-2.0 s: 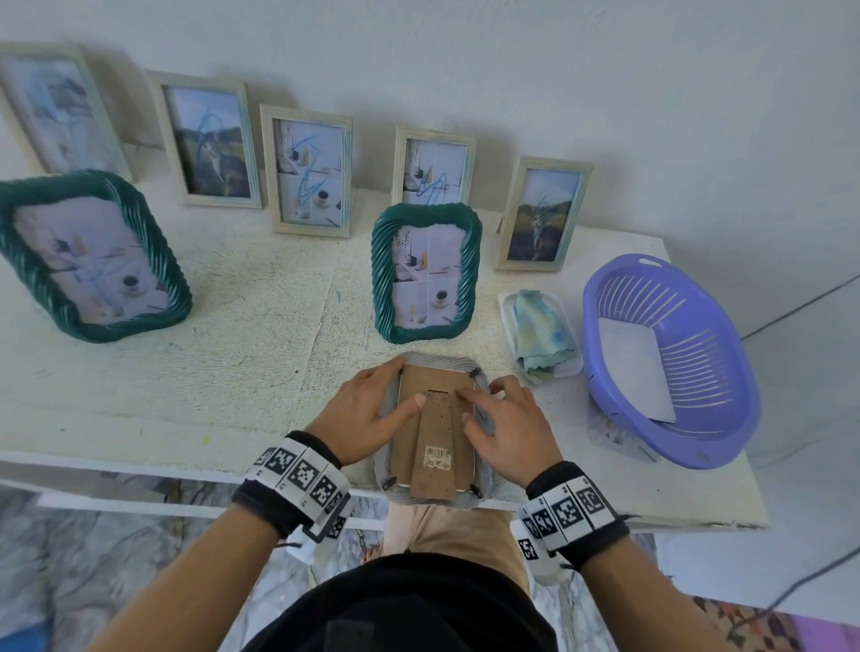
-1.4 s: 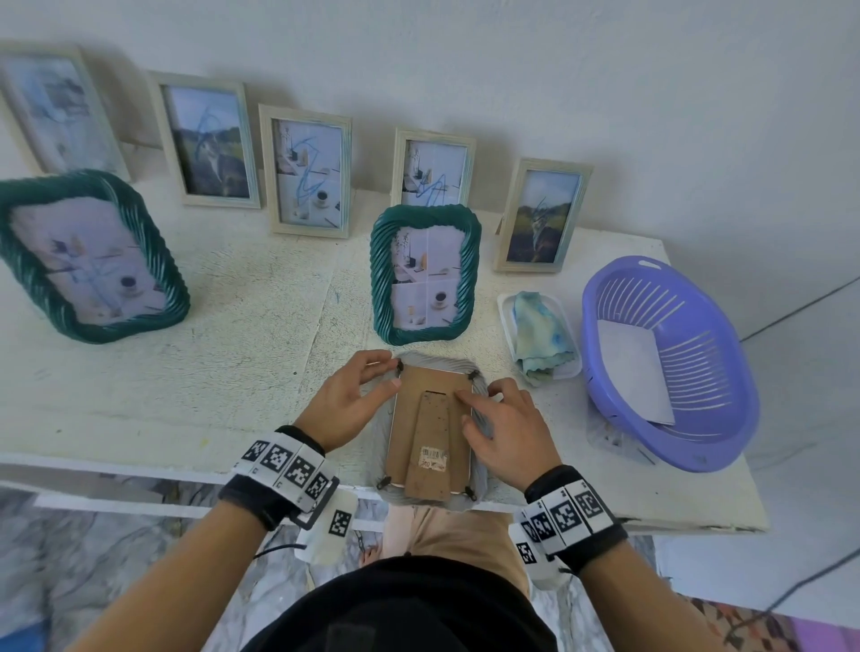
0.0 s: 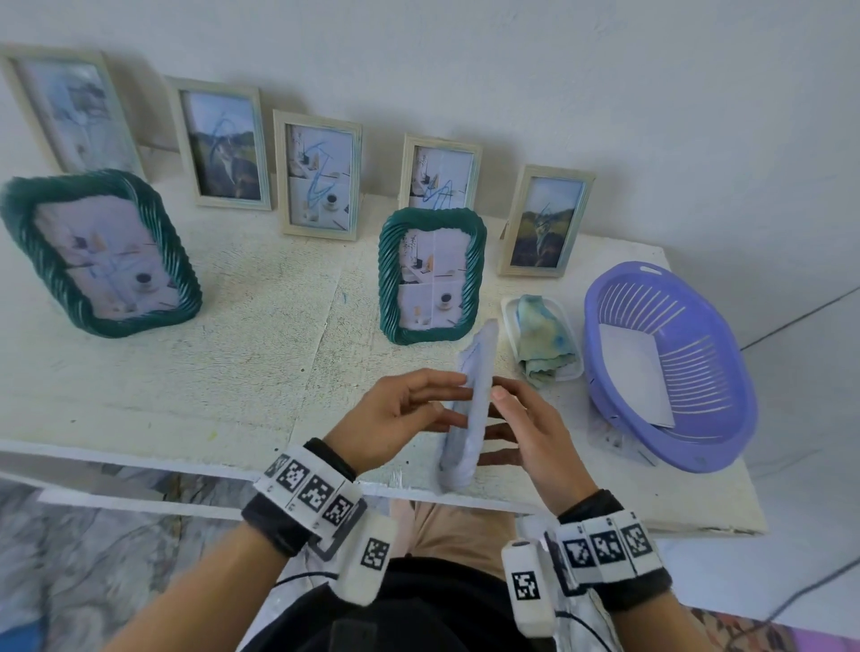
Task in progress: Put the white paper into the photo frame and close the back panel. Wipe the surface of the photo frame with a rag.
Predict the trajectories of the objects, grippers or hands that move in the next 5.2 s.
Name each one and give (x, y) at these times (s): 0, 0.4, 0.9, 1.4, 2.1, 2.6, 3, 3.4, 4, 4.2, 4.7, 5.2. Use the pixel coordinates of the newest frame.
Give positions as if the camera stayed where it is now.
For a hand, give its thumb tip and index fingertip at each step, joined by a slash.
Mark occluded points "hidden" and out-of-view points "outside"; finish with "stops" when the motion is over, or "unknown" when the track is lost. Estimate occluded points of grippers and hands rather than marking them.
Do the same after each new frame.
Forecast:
gray photo frame: (468, 406) (472, 419) (442, 419) stops
light green rag: (543, 339) (543, 339) (543, 339) (534, 315) (466, 426) (445, 433) (447, 435) (447, 441) (473, 407) (461, 439) (466, 431) (459, 423)
left hand: (438, 405)/(461, 382) (413, 412)/(424, 383) (402, 430)/(406, 368) (402, 432)/(416, 366) (402, 452)/(418, 368) (401, 452)/(416, 371) (400, 452)/(415, 373) (400, 452)/(414, 373) (401, 454)/(414, 375) (400, 453)/(414, 374) stops
right hand: (497, 387)/(478, 383) (532, 420)/(511, 402) (496, 398)/(495, 390) (526, 336)/(534, 305) (452, 397)/(449, 375) (432, 416)/(424, 404) (432, 420)/(425, 408) (435, 431)/(422, 416) (463, 383)/(460, 374) (446, 420)/(436, 406) (449, 407)/(439, 391) (446, 399)/(438, 384)

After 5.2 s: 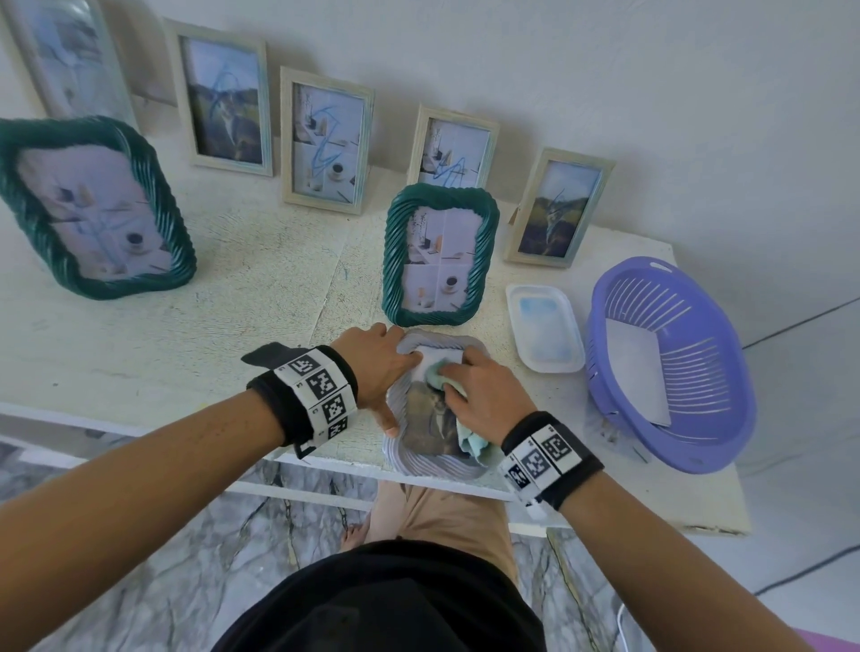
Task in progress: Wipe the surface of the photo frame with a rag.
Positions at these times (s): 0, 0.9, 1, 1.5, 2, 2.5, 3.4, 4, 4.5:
light green rag: (458, 410) (473, 426) (480, 411) (466, 430) (490, 420) (457, 428) (462, 420) (463, 453) (484, 429)
right hand: (446, 384)/(438, 368) (460, 412)/(445, 398) (470, 390)/(461, 378) (457, 423)/(446, 410) (477, 396)/(466, 385) (446, 411)/(435, 398) (452, 399)/(435, 389) (457, 446)/(439, 440) (473, 411)/(462, 402)

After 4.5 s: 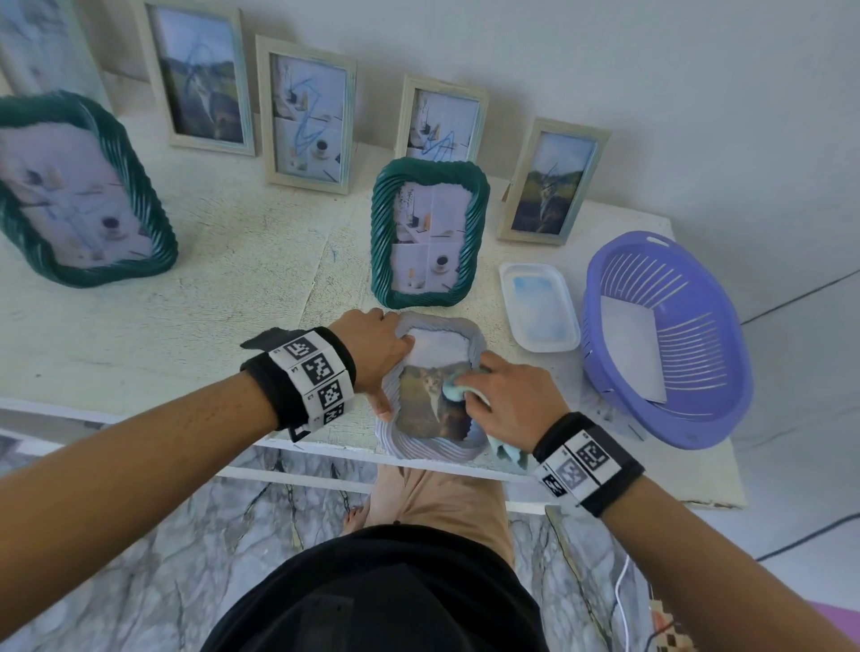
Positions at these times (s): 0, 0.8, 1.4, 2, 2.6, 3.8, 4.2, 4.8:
light green rag: (477, 410) (462, 426) (474, 435) (469, 383) (433, 392) (517, 342) (527, 288) (535, 312)
left hand: (389, 423)/(393, 346) (388, 422)/(394, 344) (388, 421)/(393, 346) (388, 422)/(399, 343) (390, 422)/(405, 328) (392, 420)/(409, 326) (392, 419)/(409, 324) (403, 392)/(397, 364)
right hand: (466, 392)/(455, 384) (456, 418)/(436, 408) (467, 431)/(446, 423) (456, 338)/(465, 338) (415, 348)/(409, 337) (509, 314)/(504, 292) (516, 317)/(534, 283) (470, 375)/(473, 370)

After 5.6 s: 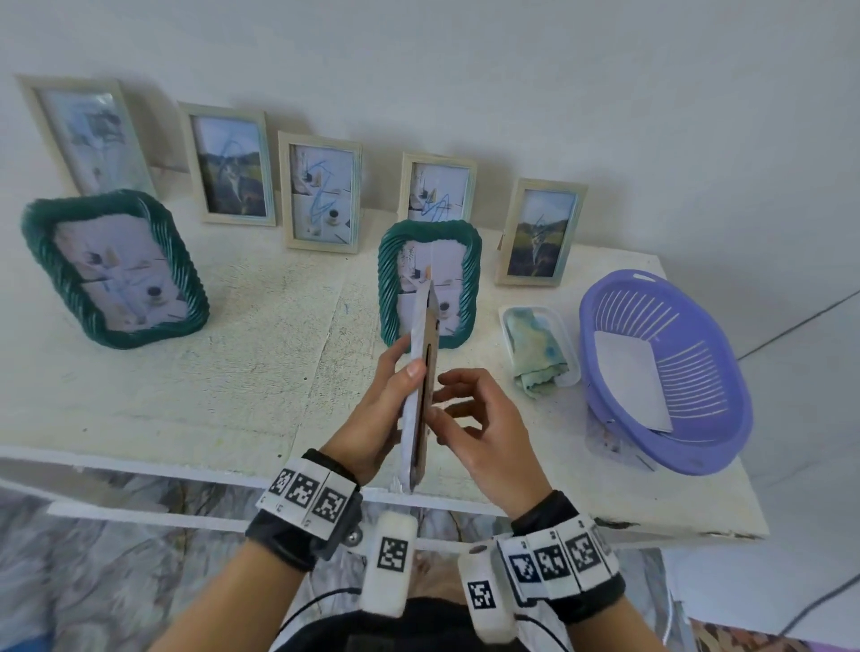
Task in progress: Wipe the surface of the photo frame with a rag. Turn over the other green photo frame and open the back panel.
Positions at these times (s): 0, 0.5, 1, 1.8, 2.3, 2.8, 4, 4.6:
gray photo frame: (419, 387) (443, 381) (371, 367) (301, 268) stops
green photo frame: (116, 269) (116, 269) (116, 269) (116, 269) (116, 269) (116, 270) (450, 404) (441, 404)
left hand: (432, 365)/(422, 339) (466, 379)/(416, 317) (279, 306)/(329, 320) (236, 210)/(274, 244) (233, 271)/(239, 260) (68, 259)/(34, 257) (478, 385)/(432, 332) (413, 371)/(410, 377)
right hand: (428, 407)/(440, 383) (495, 362)/(469, 373) (427, 316)/(398, 344) (330, 288)/(346, 249) (300, 283)/(302, 287) (152, 271)/(156, 252) (494, 353)/(460, 354) (506, 375)/(493, 380)

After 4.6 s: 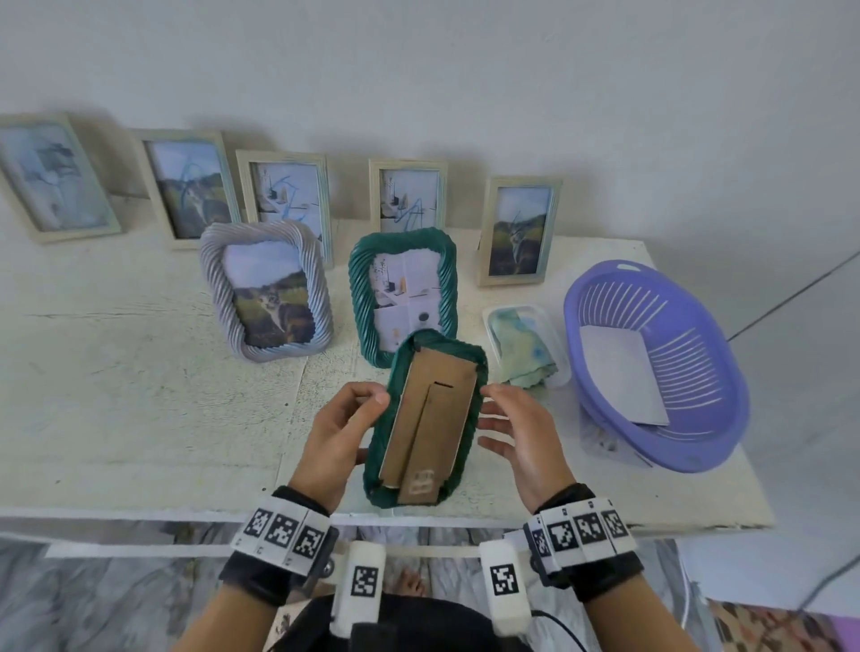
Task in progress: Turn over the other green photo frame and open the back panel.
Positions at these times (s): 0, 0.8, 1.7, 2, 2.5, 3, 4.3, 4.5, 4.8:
green photo frame: (426, 421) (429, 447) stops
brown cardboard back panel: (429, 425) (429, 447) stops
left hand: (391, 392)/(389, 398) (377, 430)/(374, 431) (394, 376)/(372, 392) (389, 383)/(373, 393) (420, 452)/(372, 388) (424, 457)/(371, 388) (386, 490)/(388, 427) (386, 490)/(390, 436) (386, 490)/(387, 436)
right hand: (490, 385)/(478, 391) (459, 407)/(449, 378) (441, 441)/(442, 416) (443, 445)/(442, 418) (472, 449)/(461, 440) (490, 491)/(471, 506) (437, 480)/(448, 480) (399, 482)/(441, 463) (408, 458)/(428, 422)

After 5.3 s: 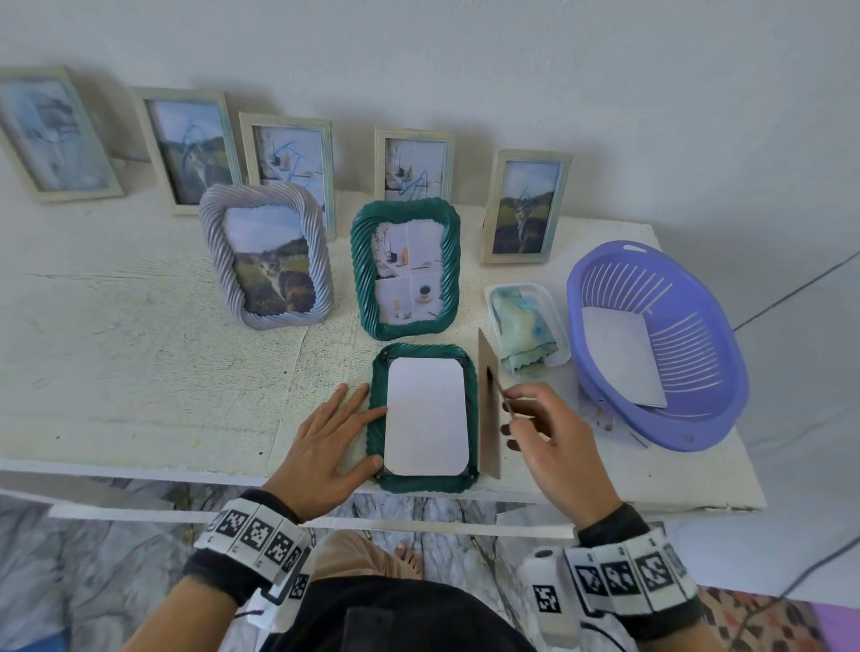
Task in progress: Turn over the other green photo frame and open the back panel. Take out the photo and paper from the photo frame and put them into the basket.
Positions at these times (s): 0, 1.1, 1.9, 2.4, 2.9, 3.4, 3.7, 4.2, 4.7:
brown cardboard back panel: (489, 403) (532, 434) stops
still-life collage photo: (426, 415) (425, 415) (487, 378) (597, 472) (600, 472) (606, 420) hidden hidden hidden
left hand: (383, 457)/(386, 406) (380, 457)/(385, 405) (386, 455)/(385, 405) (424, 409)/(423, 376) (586, 373)/(593, 352) (593, 369)/(598, 349) (584, 379)/(593, 358) stops
right hand: (510, 420)/(501, 402) (424, 475)/(431, 456) (509, 423)/(506, 418) (634, 522)/(637, 489) (627, 536)/(620, 501) (624, 440)/(624, 417) (689, 476)/(682, 470) (621, 315)/(620, 272) (608, 331)/(611, 280)

